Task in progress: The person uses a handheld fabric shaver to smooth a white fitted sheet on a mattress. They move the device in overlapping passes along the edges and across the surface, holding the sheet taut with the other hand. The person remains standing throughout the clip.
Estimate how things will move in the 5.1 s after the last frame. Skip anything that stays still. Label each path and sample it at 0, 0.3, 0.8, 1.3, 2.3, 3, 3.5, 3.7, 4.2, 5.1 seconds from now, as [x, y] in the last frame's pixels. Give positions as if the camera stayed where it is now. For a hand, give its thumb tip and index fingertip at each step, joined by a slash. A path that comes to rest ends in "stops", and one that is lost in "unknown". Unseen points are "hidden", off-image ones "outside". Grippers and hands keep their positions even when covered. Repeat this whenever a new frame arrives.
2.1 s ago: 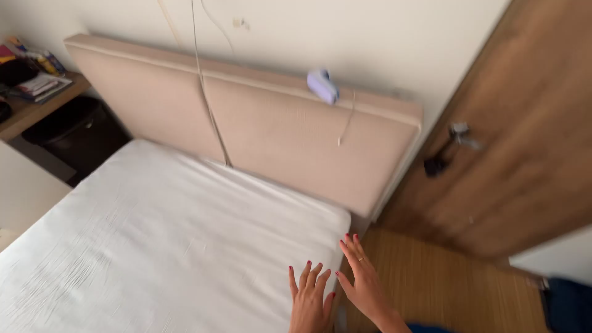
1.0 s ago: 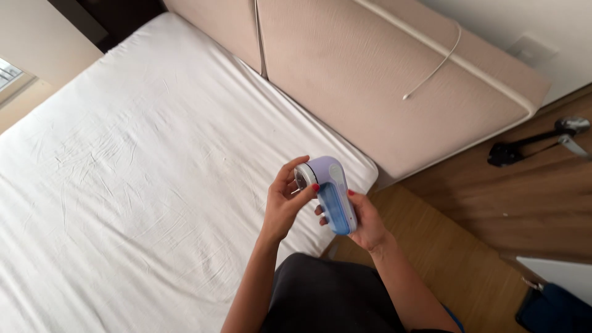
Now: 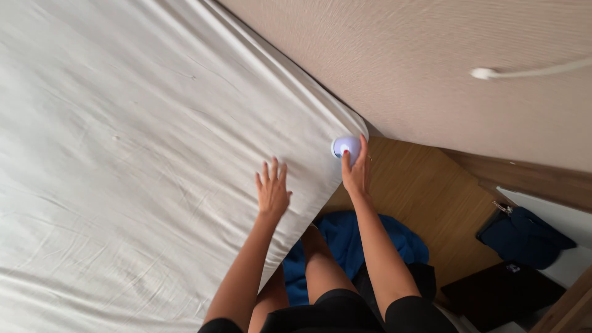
lavender and blue fabric shaver: [346, 154] [347, 151] [356, 134] [327, 131] [356, 141] [331, 125] [353, 156] [312, 117] [329, 160] [313, 118]
left hand: [289, 195]/[284, 164] [284, 191]/[287, 154] [284, 192]/[285, 156] [285, 190]/[287, 156] [281, 183]/[286, 156] [281, 183]/[285, 156] [282, 180]/[286, 156] stops
right hand: [345, 155]/[361, 138] [343, 158]/[361, 138] [351, 134]/[367, 119] [319, 134]/[327, 117] [350, 135]/[365, 124] [323, 118]/[338, 109] [350, 149]/[364, 140] [303, 116]/[317, 104] [323, 161]/[333, 146] [311, 110]/[322, 97]

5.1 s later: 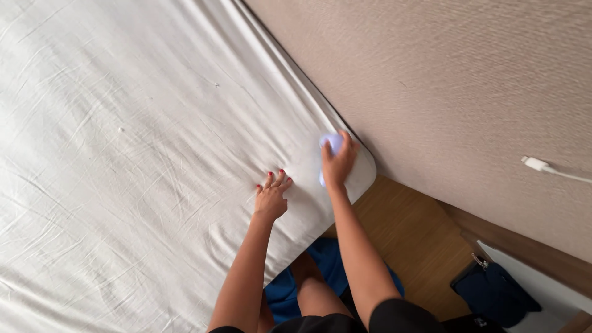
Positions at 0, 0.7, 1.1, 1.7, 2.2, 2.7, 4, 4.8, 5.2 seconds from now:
lavender and blue fabric shaver: [330, 153] [329, 165] [291, 127] [303, 127] [297, 115] [277, 84] [333, 200] [323, 175] [324, 152]
left hand: [285, 202]/[290, 181] [251, 186]/[233, 145] [249, 186]/[227, 147] [248, 185]/[226, 147] [249, 184]/[227, 147] [248, 182]/[227, 146] [246, 190]/[231, 154] [244, 210]/[245, 164] [246, 211]/[245, 165]
right hand: [326, 143]/[339, 133] [325, 155]/[338, 143] [292, 112]/[305, 103] [312, 110]/[319, 106] [301, 99]/[317, 96] [280, 65]/[292, 60] [342, 190]/[354, 185] [333, 159]/[345, 157] [314, 138]/[324, 126]

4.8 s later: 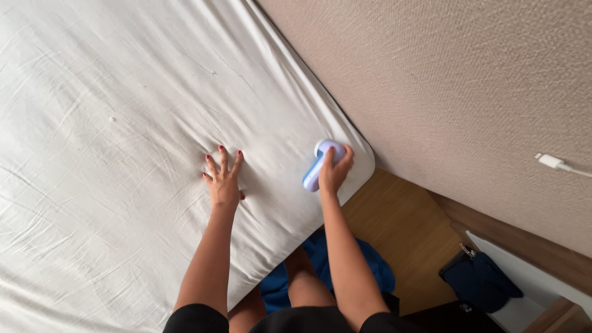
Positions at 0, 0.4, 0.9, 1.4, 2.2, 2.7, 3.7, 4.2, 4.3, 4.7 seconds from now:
lavender and blue fabric shaver: [321, 164] [322, 140] [305, 207] [298, 223] [306, 201] [324, 203] [327, 208] [328, 210] [336, 221] [334, 223]
left hand: [240, 200]/[240, 153] [242, 201]/[241, 154] [240, 202]/[239, 155] [238, 204]/[234, 164] [236, 264]/[231, 216] [233, 257]/[215, 215] [228, 255]/[219, 223] [230, 260]/[217, 220] stops
right hand: [331, 148]/[343, 146] [312, 126]/[322, 114] [300, 196]/[308, 182] [292, 216]/[305, 203] [298, 195]/[313, 182] [325, 194]/[337, 182] [335, 195]/[338, 188] [341, 197]/[342, 188] [355, 212]/[353, 202] [348, 206]/[342, 197]

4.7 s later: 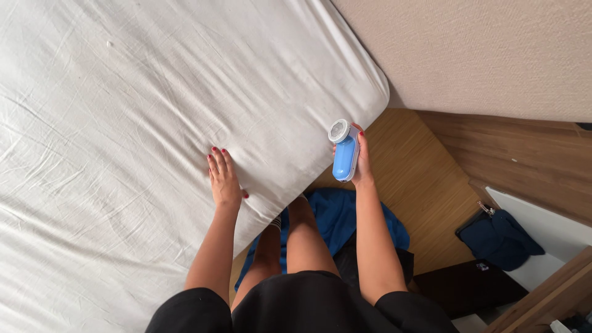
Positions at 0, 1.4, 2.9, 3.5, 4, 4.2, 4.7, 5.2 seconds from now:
lavender and blue fabric shaver: [345, 151] [338, 116] [348, 118] [366, 125] [349, 112] [344, 109] [339, 106] [303, 84]
right hand: [359, 129]/[354, 123] [334, 104]/[344, 90] [337, 102]/[342, 92] [373, 99]/[374, 104] [355, 86]/[362, 91] [347, 82]/[357, 85] [345, 80]/[356, 82] [304, 57]/[317, 53]

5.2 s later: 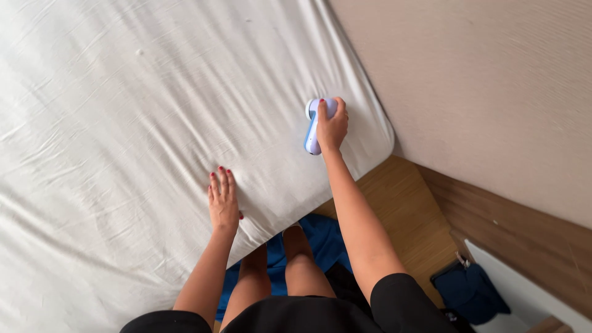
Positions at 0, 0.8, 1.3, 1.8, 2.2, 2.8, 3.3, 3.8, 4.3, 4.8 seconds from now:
lavender and blue fabric shaver: [316, 124] [281, 134] [264, 204] [243, 138] [244, 209] [214, 217] [185, 197] [174, 199] [188, 239] [131, 196]
left hand: [236, 221]/[228, 171] [238, 221]/[194, 185] [239, 220]/[194, 184] [240, 219]/[196, 184] [239, 221]/[196, 183] [203, 240]/[158, 199] [195, 245]/[151, 203] [190, 249]/[145, 208] [180, 278]/[126, 248] [181, 282]/[126, 256]
right hand: [323, 101]/[335, 99] [271, 126]/[279, 108] [260, 196]/[272, 181] [236, 136]/[243, 118] [238, 213]/[239, 196] [210, 220]/[212, 202] [177, 196]/[180, 184] [171, 204]/[165, 185] [194, 250]/[179, 242] [131, 201]/[116, 186]

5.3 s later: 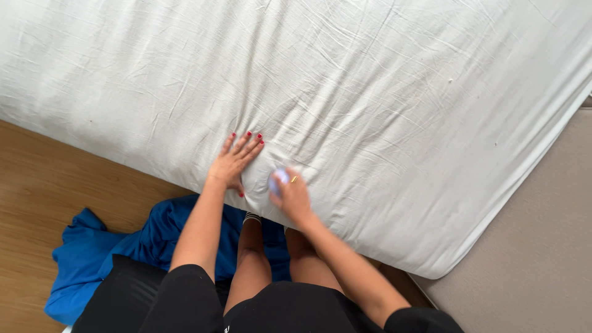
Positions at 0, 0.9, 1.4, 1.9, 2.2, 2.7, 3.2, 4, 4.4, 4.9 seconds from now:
lavender and blue fabric shaver: [279, 184] [245, 192] [273, 97] [235, 163] [232, 168] [248, 75] [193, 166] [184, 87] [156, 139] [176, 22]
left hand: [239, 197]/[263, 143] [209, 174]/[222, 122] [201, 149]/[219, 117] [202, 147]/[221, 120] [208, 149]/[217, 118] [155, 153]/[153, 93] [145, 119]/[153, 90] [139, 116]/[147, 88] [139, 131]/[134, 84] [138, 150]/[124, 84]
right hand: [271, 194]/[274, 175] [237, 204]/[234, 182] [265, 99]/[272, 79] [227, 164]/[235, 147] [223, 174]/[228, 158] [237, 75]/[248, 58] [185, 169]/[189, 152] [176, 87]/[186, 70] [148, 140]/[157, 123] [164, 10]/outside

